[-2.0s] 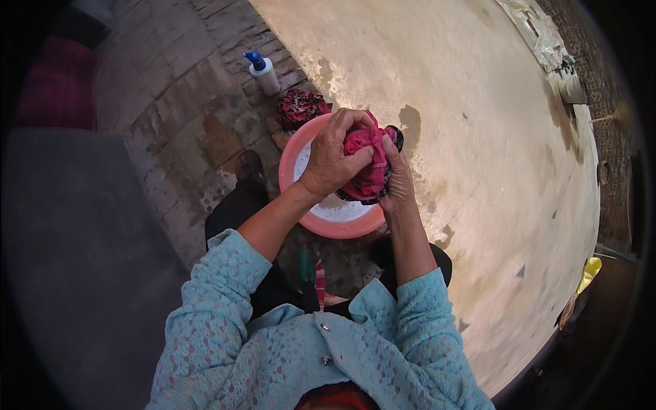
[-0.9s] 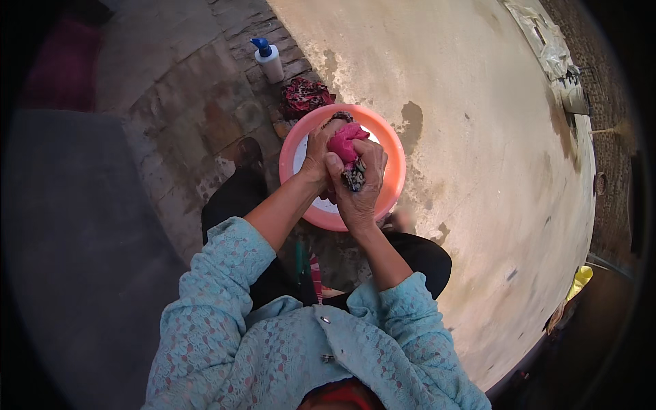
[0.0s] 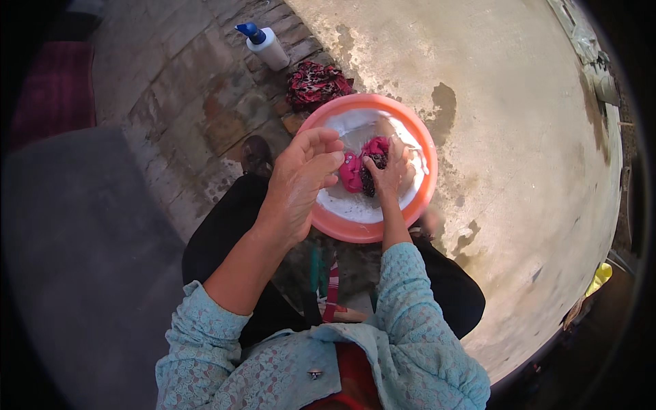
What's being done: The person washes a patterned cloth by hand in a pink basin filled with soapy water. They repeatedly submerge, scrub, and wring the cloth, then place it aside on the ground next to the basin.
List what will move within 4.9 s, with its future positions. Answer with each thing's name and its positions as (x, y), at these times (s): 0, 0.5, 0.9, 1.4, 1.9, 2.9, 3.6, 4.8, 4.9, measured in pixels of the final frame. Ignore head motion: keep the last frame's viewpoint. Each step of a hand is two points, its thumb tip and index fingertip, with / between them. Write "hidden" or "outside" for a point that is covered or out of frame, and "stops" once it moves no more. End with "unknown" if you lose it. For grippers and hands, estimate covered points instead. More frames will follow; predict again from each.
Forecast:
pink and black patterned cloth: (364, 167) (349, 179) (399, 195) (390, 185) (405, 194) (402, 190) (410, 177) (395, 206) (400, 198)
left hand: (339, 152)/(336, 137) (328, 146)/(332, 132) (365, 161)/(357, 158) (362, 140)/(384, 138) (402, 162)/(393, 147) (392, 146)/(397, 128) (352, 134)/(409, 139) (379, 143)/(383, 123) (382, 151)/(407, 135)
right hand: (366, 161)/(390, 140) (361, 179)/(356, 169) (402, 223)/(405, 178) (386, 189)/(409, 166) (416, 188)/(410, 168) (449, 137)/(415, 126) (446, 166)/(447, 136) (416, 189)/(409, 160) (427, 180)/(424, 154)

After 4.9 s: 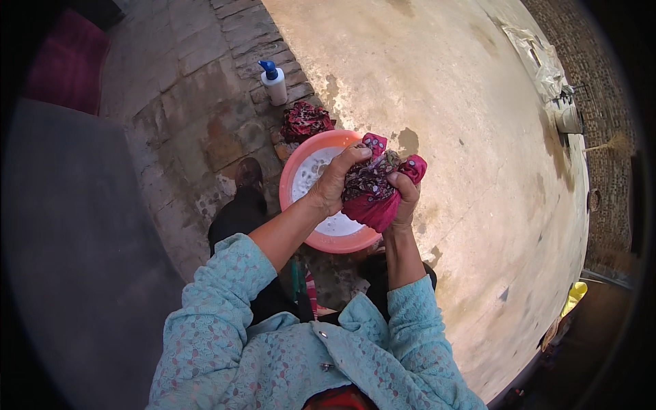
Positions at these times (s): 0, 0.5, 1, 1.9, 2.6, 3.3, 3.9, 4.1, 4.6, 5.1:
pink and black patterned cloth: (375, 187) (358, 193) (370, 188) (385, 193) (396, 203) (366, 163) (364, 158) (367, 160) (379, 162) (342, 176)
left hand: (365, 151)/(380, 146) (358, 155)/(368, 161) (360, 153)/(375, 157) (395, 172)/(385, 171) (399, 185)/(385, 185) (360, 137)/(359, 121) (357, 138)/(360, 120) (359, 140)/(361, 122) (353, 149)/(351, 137) (340, 130)/(338, 125)
right hand: (393, 175)/(391, 160) (341, 193)/(361, 193) (369, 187)/(381, 181) (400, 186)/(401, 179) (414, 176)/(409, 186) (389, 171)/(399, 139) (372, 171)/(376, 148) (377, 167)/(377, 146) (432, 160)/(425, 161) (390, 175)/(397, 168)

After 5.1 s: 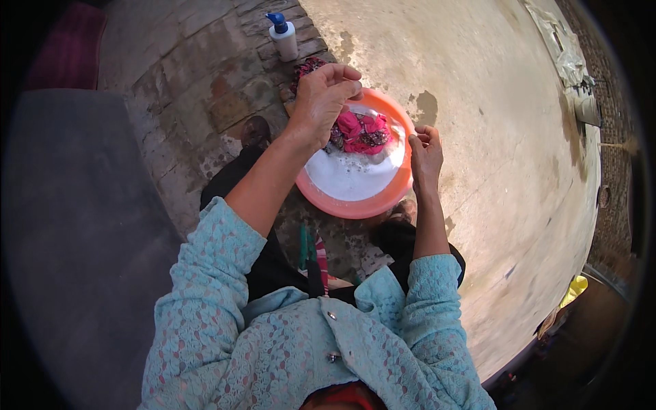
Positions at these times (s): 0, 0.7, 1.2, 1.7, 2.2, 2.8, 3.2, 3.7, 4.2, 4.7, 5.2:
pink and black patterned cloth: (360, 134) (348, 145) (357, 153) (382, 173) (372, 154) (394, 157) (374, 153) (414, 162) (368, 159) (369, 154) (374, 149)
left hand: (359, 82)/(356, 77) (331, 79)/(335, 75) (346, 91)/(346, 88) (377, 131)/(386, 133) (377, 131)/(378, 125) (386, 137)/(390, 130) (375, 123)/(382, 117) (399, 115)/(413, 114) (379, 98)/(386, 120) (379, 102)/(382, 112) (385, 105)/(391, 116)
right hand: (411, 137)/(418, 130) (334, 168)/(339, 156) (372, 175)/(368, 162) (378, 190)/(394, 162) (372, 170)/(384, 161) (408, 139)/(413, 132) (366, 170)/(377, 159) (434, 145)/(417, 121) (363, 172)/(365, 144) (345, 166)/(379, 160) (362, 157)/(384, 174)

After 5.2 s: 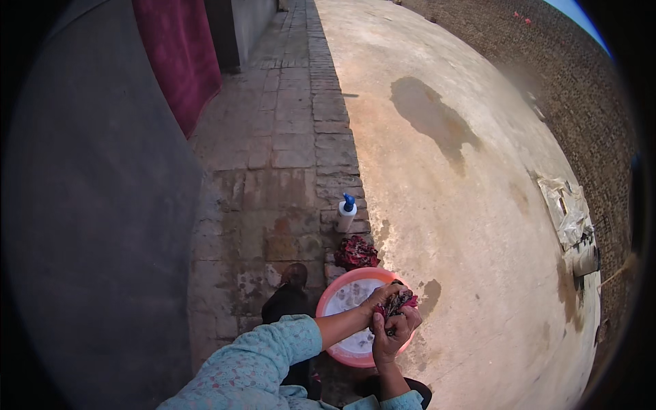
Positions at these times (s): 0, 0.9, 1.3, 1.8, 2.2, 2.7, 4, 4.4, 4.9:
pink and black patterned cloth: (394, 306) (385, 306) (402, 321) (415, 328) (406, 319) (398, 310) (363, 311) (368, 311) (372, 321)
left hand: (403, 285)/(404, 294) (389, 280)/(402, 291) (406, 312)/(410, 306) (414, 310)/(409, 312) (405, 304)/(395, 303) (398, 289)/(389, 285) (374, 274)/(376, 274) (375, 274)/(378, 275) (381, 295)/(382, 280)
right hand: (380, 314)/(391, 327) (360, 332)/(377, 304) (412, 312)/(412, 308) (434, 313)/(421, 313) (435, 299)/(422, 302) (433, 301)/(424, 305) (334, 331)/(340, 318) (349, 325)/(350, 317) (382, 331)/(384, 317)

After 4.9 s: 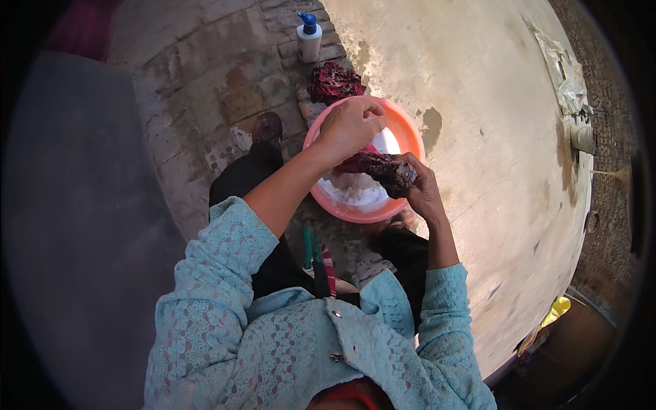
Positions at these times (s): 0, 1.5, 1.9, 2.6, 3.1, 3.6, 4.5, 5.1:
pink and black patterned cloth: (378, 170) (432, 148) (406, 157) (425, 159) (427, 169) (427, 166) (420, 145) (442, 163)
left hand: (385, 134)/(382, 113) (408, 141)/(415, 132) (411, 134)/(419, 139) (426, 131)/(427, 137) (419, 143)/(421, 148) (431, 139)/(431, 137) (420, 126)/(420, 129) (429, 137)/(439, 143)
right hand: (393, 182)/(393, 164) (474, 147)/(468, 131) (416, 155)/(429, 146) (438, 135)/(443, 128) (436, 141)/(437, 141) (447, 141)/(451, 143) (431, 136)/(442, 142) (448, 147)/(461, 136)

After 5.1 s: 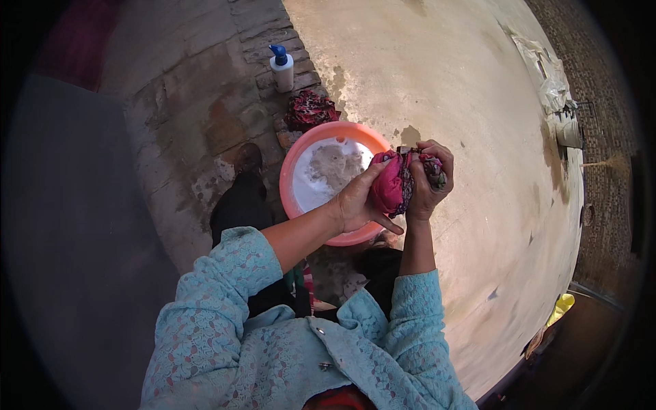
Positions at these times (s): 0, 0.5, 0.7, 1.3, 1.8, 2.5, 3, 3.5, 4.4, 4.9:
pink and black patterned cloth: (401, 180) (380, 179) (390, 178) (361, 148) (374, 173) (368, 186) (393, 188) (402, 201) (375, 163) (375, 158)
left hand: (384, 156)/(398, 160) (373, 152)/(377, 154) (376, 143)/(388, 148) (357, 116)/(363, 108) (367, 130)/(383, 133) (375, 154)/(382, 160) (396, 158)/(383, 162) (403, 183)/(392, 179) (376, 145)/(376, 140) (365, 131)/(359, 128)
right hand: (406, 163)/(417, 151) (388, 158)/(401, 155) (426, 164)/(431, 157) (367, 197)/(381, 147) (381, 172)/(395, 180) (342, 197)/(368, 173) (403, 168)/(397, 174) (412, 166)/(404, 176) (417, 152)/(402, 144) (426, 157)/(411, 154)

